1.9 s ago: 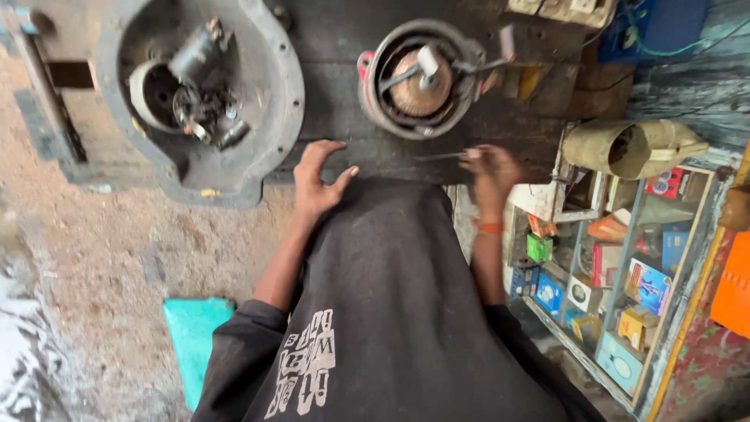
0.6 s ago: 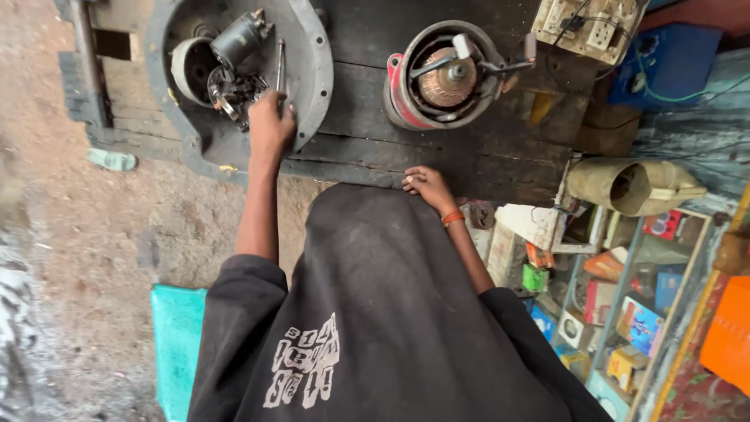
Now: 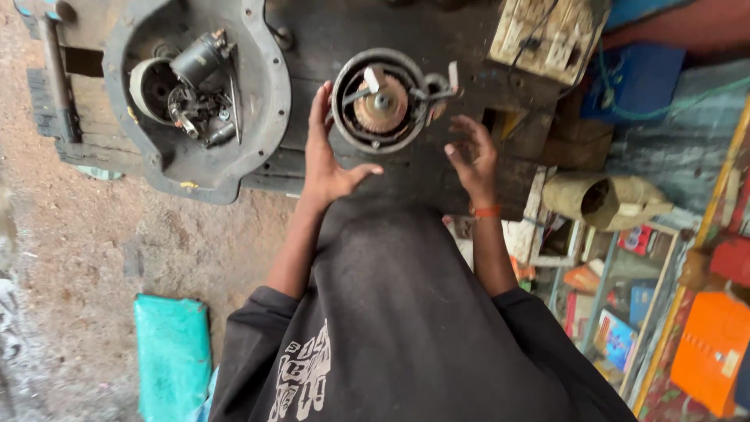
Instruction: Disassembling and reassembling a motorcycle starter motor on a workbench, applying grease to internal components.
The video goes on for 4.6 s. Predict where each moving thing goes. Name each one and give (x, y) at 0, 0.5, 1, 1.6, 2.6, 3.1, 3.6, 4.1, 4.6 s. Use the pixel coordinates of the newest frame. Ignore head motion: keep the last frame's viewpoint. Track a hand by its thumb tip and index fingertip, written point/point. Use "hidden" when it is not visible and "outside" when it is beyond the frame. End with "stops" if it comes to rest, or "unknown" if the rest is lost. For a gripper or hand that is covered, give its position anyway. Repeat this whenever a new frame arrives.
red cylindrical motor field housing: (379, 102) (394, 107) (382, 106) (385, 98) (385, 100) (387, 97) (402, 87) stops
armature with copper commutator: (380, 103) (396, 106) (382, 106) (385, 92) stops
red drive end housing: (436, 87) (449, 95) (436, 111) (366, 106) stops
left hand: (382, 163)/(322, 90) (387, 129)/(355, 77) (382, 146)/(356, 74) (349, 144)/(334, 62) (323, 27)/(344, 51) (328, 35)/(335, 37) (294, 86)/(299, 85) (376, 132)/(357, 108) (287, 117)/(263, 103)
right hand: (446, 143)/(458, 117) (435, 115)/(446, 78) (418, 132)/(439, 91) (453, 147)/(473, 102) (454, 125)/(454, 107) (435, 54)/(441, 50) (463, 54)/(466, 49) (389, 105)/(395, 79) (400, 98)/(404, 88)

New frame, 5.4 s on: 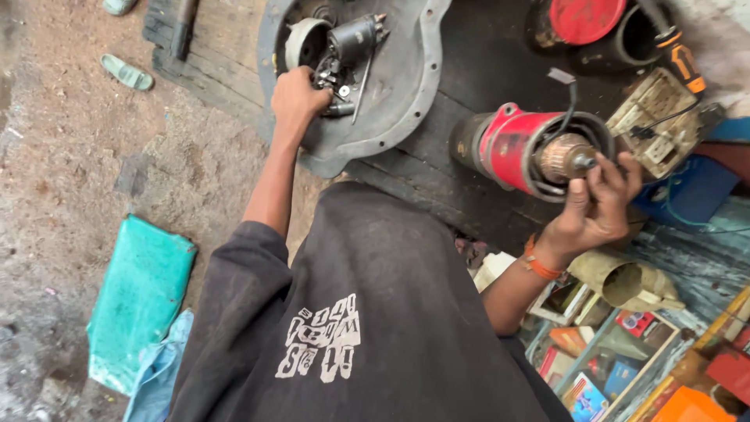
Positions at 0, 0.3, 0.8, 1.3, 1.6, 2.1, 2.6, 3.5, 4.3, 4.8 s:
metal shift fork with plunger: (337, 108) (337, 108) (337, 108) (337, 108) (337, 108) (337, 108) (337, 108) (337, 108) (358, 104) (395, 153)
grey cylindrical solenoid: (354, 36) (354, 36) (354, 36) (354, 36) (354, 36) (354, 36) (354, 36) (372, 54) (391, 73) (391, 73)
dark brush holder plate: (327, 77) (320, 89) (319, 87) (336, 77) (338, 78) (332, 77) (312, 68) (343, 76) stops
left hand: (323, 89)/(311, 81) (318, 94)/(305, 85) (323, 91)/(308, 80) (330, 87)/(304, 68) (327, 87)/(307, 66) (335, 107)/(309, 72) (348, 68)/(342, 60) (370, 64)/(343, 45) (374, 73)/(363, 66) (367, 91)/(367, 86)
right hand: (580, 174)/(585, 167) (574, 178)/(581, 171) (582, 205)/(590, 197) (579, 201)/(585, 196) (577, 197)/(581, 195) (574, 183)/(579, 188) (576, 185)/(581, 185) (580, 182)/(581, 187) (569, 189)/(572, 187) (565, 195)/(564, 194)

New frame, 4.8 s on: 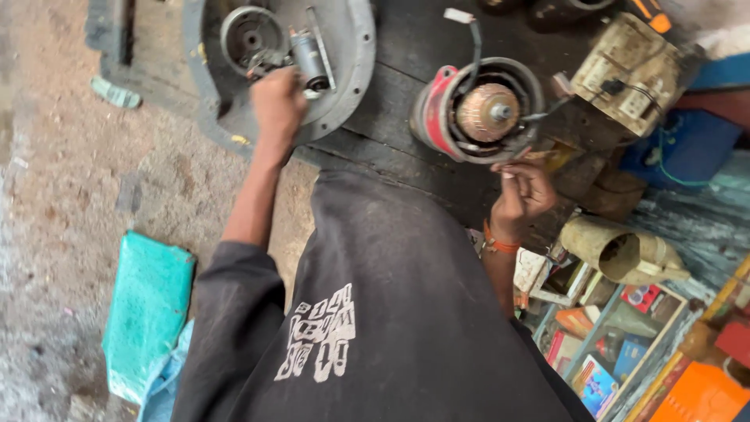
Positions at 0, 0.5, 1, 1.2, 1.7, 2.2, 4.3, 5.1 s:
red cylindrical motor field housing: (482, 110) (482, 110) (482, 110) (479, 110) (470, 136) (464, 154) (408, 171) (385, 173)
metal shift fork with plunger: (347, 141) (399, 209) (498, 231) (565, 225) (578, 203) (569, 197) hidden (390, 54)
left hand: (301, 82)/(300, 77) (385, 172)/(395, 168) (480, 182)/(447, 72) (495, 174)/(472, 34) (478, 175)/(466, 67) (482, 220)/(451, 59) (401, 197)/(393, 138) (359, 43)/(377, 19)
right hand: (511, 169)/(510, 169) (452, 243)/(446, 184) (531, 244)/(533, 218) (597, 228)/(586, 197) (592, 189)/(582, 150) (617, 204)/(618, 169) outside (383, 67)/(377, 3)

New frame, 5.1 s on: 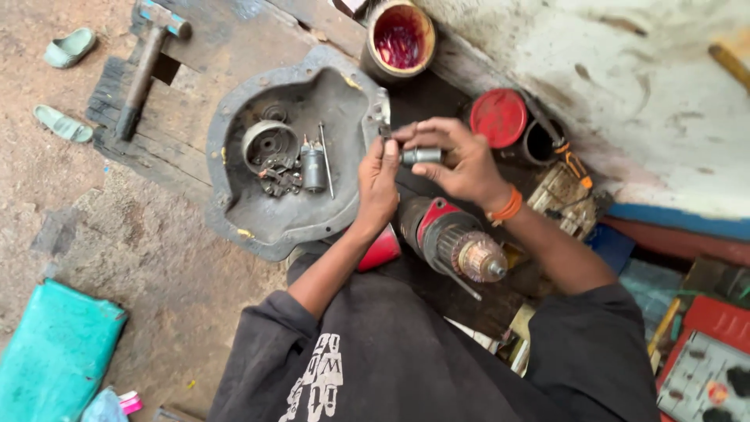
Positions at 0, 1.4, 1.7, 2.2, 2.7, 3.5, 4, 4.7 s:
metal shift fork with plunger: (410, 152) (514, 118) (518, 166) (514, 128) (432, 76) (442, 94) (446, 107) (432, 109)
open can of red grease: (398, 41) (398, 41) (403, 31) (416, 67) (413, 71) (420, 75) (422, 73) (421, 67)
left hand: (395, 145)/(409, 129) (413, 63)/(387, 31) (424, 65)/outside (417, 89)/(415, 5) (423, 103)/(422, 35) (428, 102)/(422, 32) (429, 99)/(419, 27) (428, 91)/(403, 20)
right hand: (415, 169)/(420, 125) (537, 114)/(527, 106) (546, 159)/(539, 152) (524, 128)/(545, 111) (444, 84)/(438, 62) (449, 102)/(451, 83) (449, 117)/(459, 97) (439, 126)/(442, 107)

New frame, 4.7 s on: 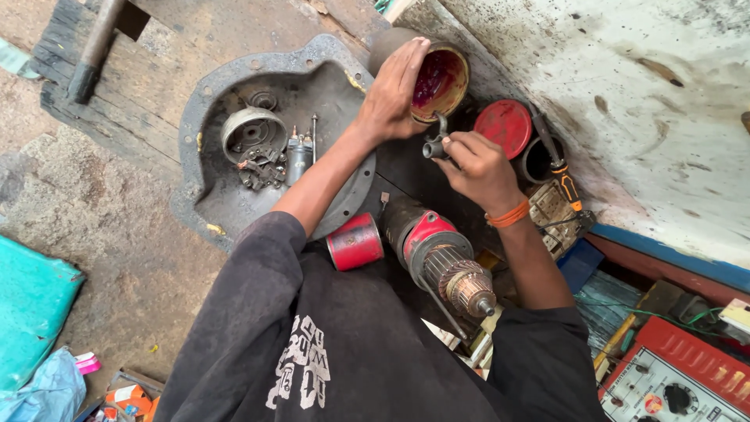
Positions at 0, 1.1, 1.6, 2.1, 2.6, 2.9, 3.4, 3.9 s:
metal shift fork with plunger: (436, 141) (479, 127) (439, 107) (434, 100) (429, 111) (431, 104) (459, 95) (483, 101)
right hand: (439, 159)/(446, 143) (494, 124)/(501, 124) (451, 118)/(457, 97) (451, 103)/(444, 89) (440, 105)/(434, 98) (439, 104)/(438, 97) (478, 100)/(470, 96) (486, 110)/(501, 96)

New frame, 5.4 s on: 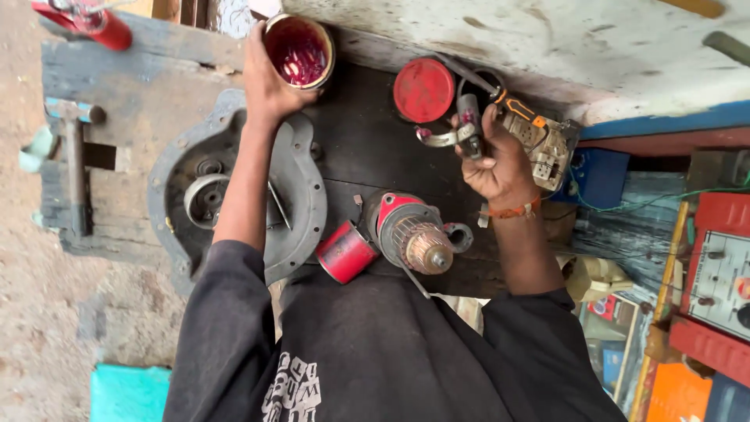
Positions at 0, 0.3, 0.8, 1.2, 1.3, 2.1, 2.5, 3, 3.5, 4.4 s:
armature with copper commutator: (421, 244) (421, 244) (415, 232) (394, 222) (391, 224) (398, 249) (425, 279) (436, 269) (428, 248) (438, 239)
metal shift fork with plunger: (459, 131) (498, 178) (517, 279) (503, 295) (503, 294) (503, 300) (505, 301) (520, 304) (507, 288) (512, 287)
open can of red grease: (298, 54) (329, 72) stops
left hand: (319, 84)/(267, 21) (333, 111)/(268, 67) (423, 297)/(433, 200) (390, 247)/(431, 204) (392, 252)/(434, 212) (405, 277)/(438, 252) (449, 312)/(462, 274) (466, 244)/(457, 227) (437, 246)/(437, 230) (445, 242)/(448, 223)
right hand: (497, 109)/(471, 113) (531, 175)/(512, 171) (530, 290)/(539, 281) (517, 303)/(523, 294) (518, 302)/(523, 295) (518, 314)/(522, 297) (519, 316)/(526, 296) (522, 315)/(527, 306) (506, 300)/(512, 296) (508, 288)/(517, 281)

